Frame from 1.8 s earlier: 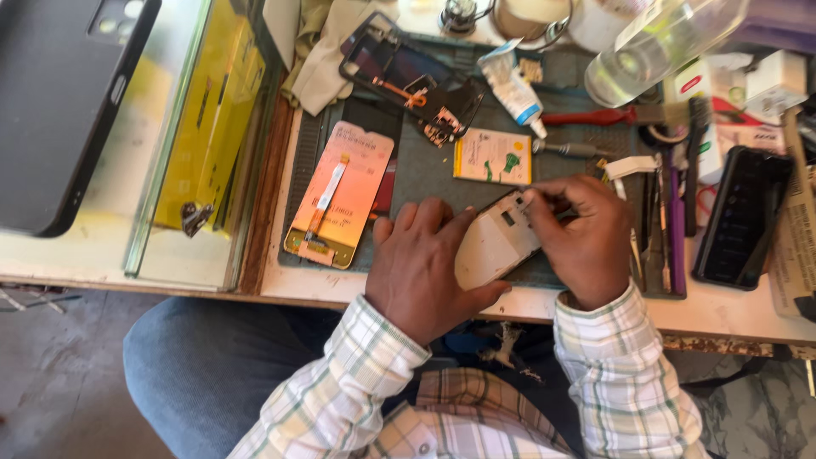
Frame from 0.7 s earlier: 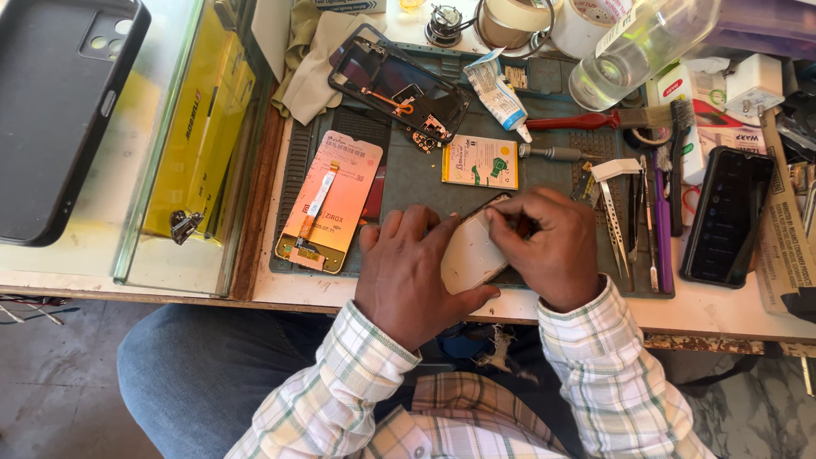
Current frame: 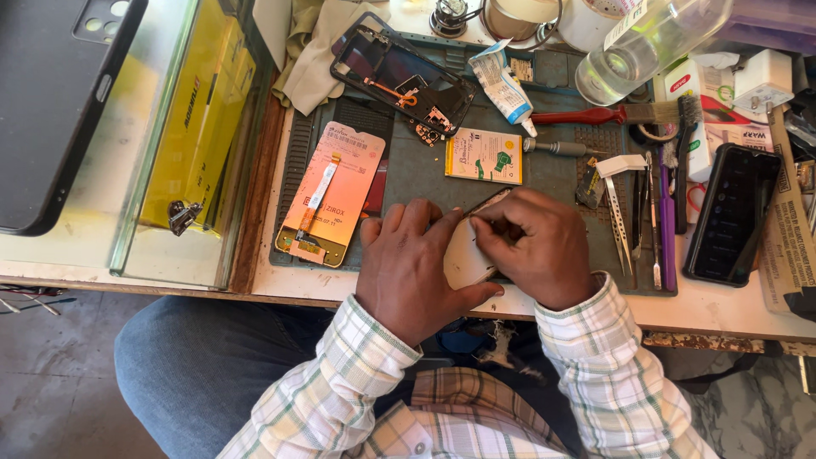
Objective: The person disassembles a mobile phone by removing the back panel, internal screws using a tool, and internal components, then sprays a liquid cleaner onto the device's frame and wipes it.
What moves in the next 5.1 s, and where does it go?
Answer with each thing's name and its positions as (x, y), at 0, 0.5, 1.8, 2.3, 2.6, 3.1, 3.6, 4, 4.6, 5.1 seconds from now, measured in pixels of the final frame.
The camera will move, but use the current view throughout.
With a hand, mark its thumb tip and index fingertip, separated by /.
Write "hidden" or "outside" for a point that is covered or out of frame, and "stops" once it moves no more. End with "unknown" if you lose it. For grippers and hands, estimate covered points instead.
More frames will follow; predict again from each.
phone frame with silver plate and black rim: (472, 247) (471, 250) (463, 255) (458, 257) (451, 261) (455, 256) (467, 252) stops
small metal scraper blade: (469, 217) (487, 206) (414, 255) (436, 241) (450, 231) (440, 251) (406, 254) stops
left hand: (491, 297)/(460, 215) (479, 339)/(422, 205) (445, 330)/(392, 254) (445, 329)/(390, 258) (444, 329)/(389, 260) (435, 323)/(387, 245) (431, 319)/(388, 243) stops
right hand: (479, 223)/(488, 218) (492, 209)/(498, 204) (422, 259)/(429, 249) (439, 247)/(445, 240) (454, 236)/(462, 233) (450, 260)/(450, 250) (419, 262)/(419, 249) (412, 260)/(414, 246) (420, 261)/(414, 247) (423, 262)/(416, 249)

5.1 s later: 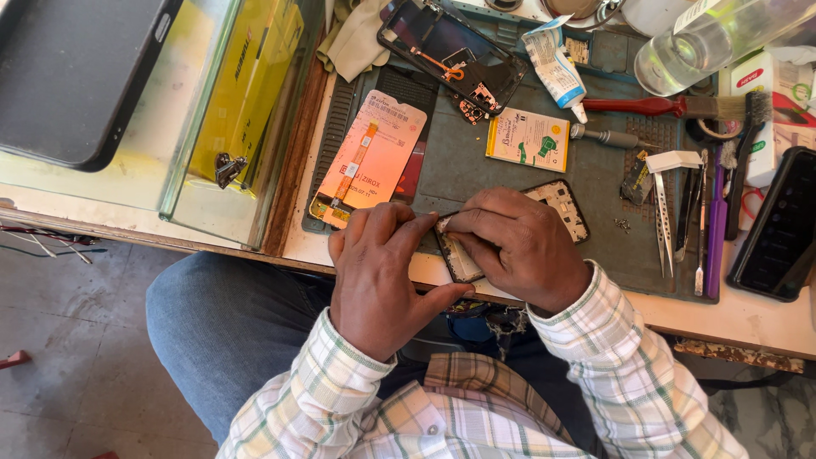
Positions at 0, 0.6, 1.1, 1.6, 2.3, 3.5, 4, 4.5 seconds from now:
small metal scraper blade: (442, 226) (444, 228) hidden hidden hidden hidden (467, 226) (466, 224)
left hand: (462, 296)/(433, 216) (462, 294)/(432, 216) (463, 297)/(434, 218) (462, 298)/(432, 218) (462, 302)/(430, 222) (462, 301)/(430, 221) (473, 312)/(421, 204) (467, 306)/(426, 220)
right hand: (461, 238)/(455, 224) (465, 238)/(459, 227) (461, 245)/(457, 231) (461, 239)/(454, 226) (446, 233)/(450, 219) (445, 230)/(458, 219) (474, 233)/(476, 222) (448, 235)/(454, 226)

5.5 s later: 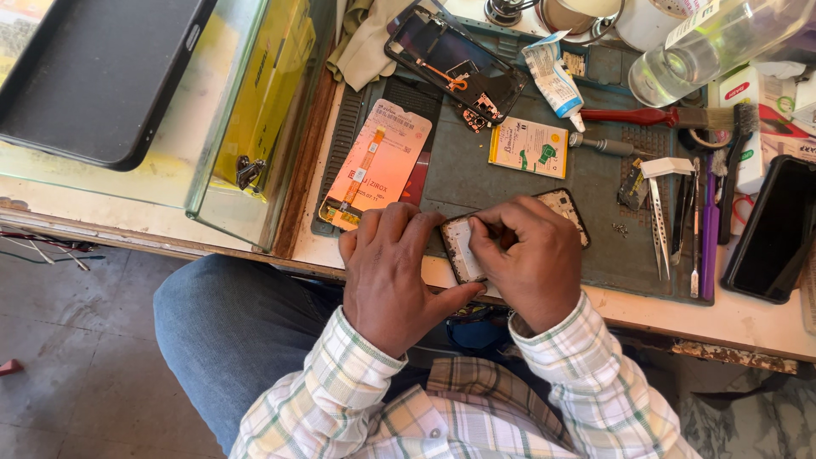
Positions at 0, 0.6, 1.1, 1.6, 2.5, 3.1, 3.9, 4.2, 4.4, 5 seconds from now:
small metal scraper blade: (469, 219) (576, 195) (560, 202) (529, 204) (514, 210) (538, 197) (538, 195) (522, 209) (514, 212) (548, 192)
left hand: (475, 294)/(438, 218) (505, 306)/(470, 197) (514, 287)/(494, 197) (513, 284)/(494, 204) (512, 286)/(492, 206) stops
right hand: (471, 222)/(481, 221) (581, 197)/(591, 196) (566, 205)/(572, 197) (537, 207)/(539, 196) (520, 214)/(528, 208) (542, 202)/(550, 203) (541, 204)/(551, 204) (523, 213)/(534, 211) (518, 216)/(529, 214) (552, 195)/(562, 199)

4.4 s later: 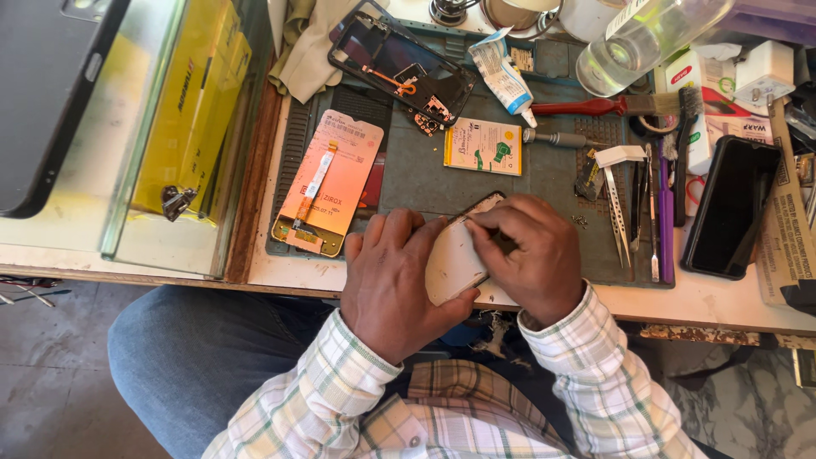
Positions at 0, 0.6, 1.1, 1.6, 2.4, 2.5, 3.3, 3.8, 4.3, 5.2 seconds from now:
phone frame with silver plate and black rim: (460, 254) (468, 253) (461, 251) (468, 252) (468, 250) (468, 250) (467, 251) (466, 251) (467, 255) (506, 270)
small metal scraper blade: (467, 219) (501, 195) (467, 214) (494, 203) (506, 195) (506, 194) (496, 194) (501, 195) (515, 202) hidden
left hand: (468, 297)/(442, 220) (469, 299)/(441, 220) (467, 297)/(441, 220) (471, 297)/(442, 220) (468, 298)/(440, 220) (470, 299)/(441, 221) (470, 301)/(439, 220) (465, 301)/(435, 221) (469, 305)/(426, 226) (508, 390)/(463, 278)
right hand: (471, 223)/(481, 221) (505, 198)/(515, 201) (474, 219)/(483, 217) (496, 206)/(503, 199) (511, 198)/(517, 198) (509, 197)/(515, 197) (500, 196)/(512, 199) (506, 197)/(517, 207) (521, 207)/(525, 210) (496, 235)/(487, 232)

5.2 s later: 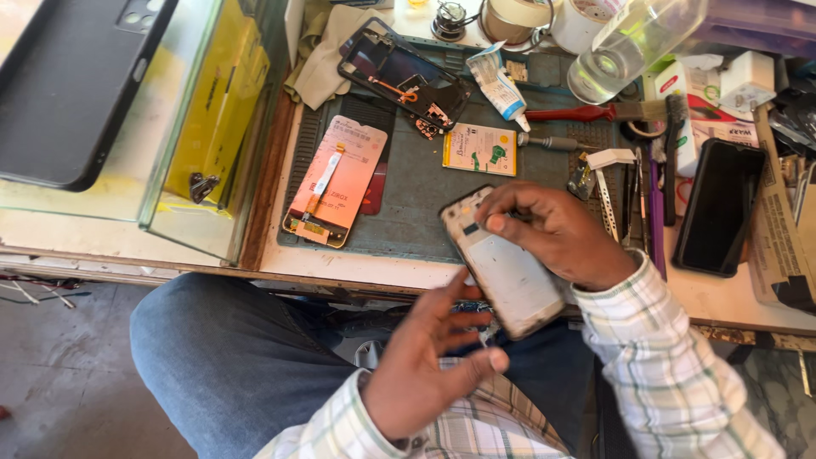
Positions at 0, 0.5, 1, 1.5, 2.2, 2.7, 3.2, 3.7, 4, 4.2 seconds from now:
phone frame with silver plate and black rim: (502, 261) (488, 239) (488, 234) (488, 234) (476, 212) (471, 212) stops
small metal scraper blade: hidden hidden hidden (542, 214) (525, 187) (421, 185) (418, 206) stops
left hand: (502, 362)/(463, 266) (504, 354)/(475, 271) (483, 336)/(465, 267) (481, 330)/(473, 268) (502, 345)/(504, 276) (481, 316)/(477, 230) (468, 293)/(475, 238) stops
right hand: (492, 226)/(484, 225) (462, 243)/(470, 236) (462, 213)/(470, 204) (549, 213)/(559, 215) (528, 185)/(539, 188) (427, 188)/(430, 181) (426, 206)/(429, 196) (421, 206)/(424, 195) (423, 201)/(430, 194) (423, 205)/(431, 198)

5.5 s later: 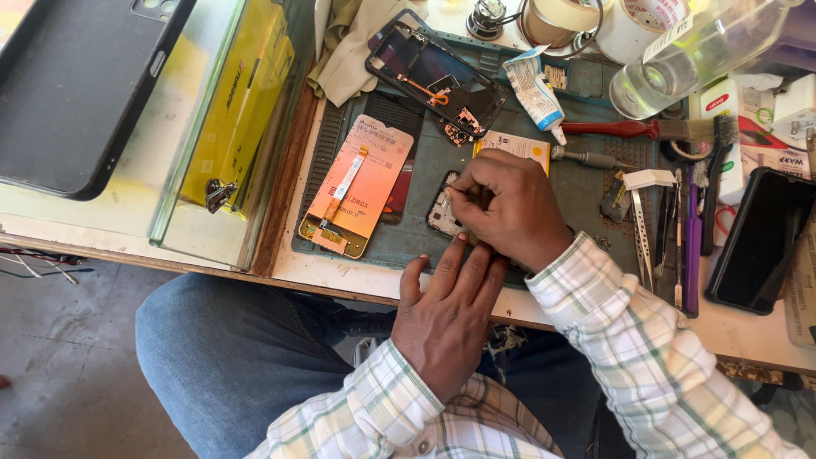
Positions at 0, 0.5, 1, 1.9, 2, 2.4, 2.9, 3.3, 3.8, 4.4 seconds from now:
small metal scraper blade: (446, 191) (439, 214) (440, 211) (439, 204) (439, 205) (447, 193) (449, 195) (448, 194) (450, 186) (453, 181)
right hand: (450, 194)/(465, 192) (449, 216)/(458, 211) (449, 215)/(458, 208) (449, 209)/(455, 199) (450, 209)/(455, 199) (455, 198)/(464, 190) (457, 200)/(466, 195) (456, 198)/(463, 189) (457, 189)/(467, 187) (459, 186)/(468, 186)

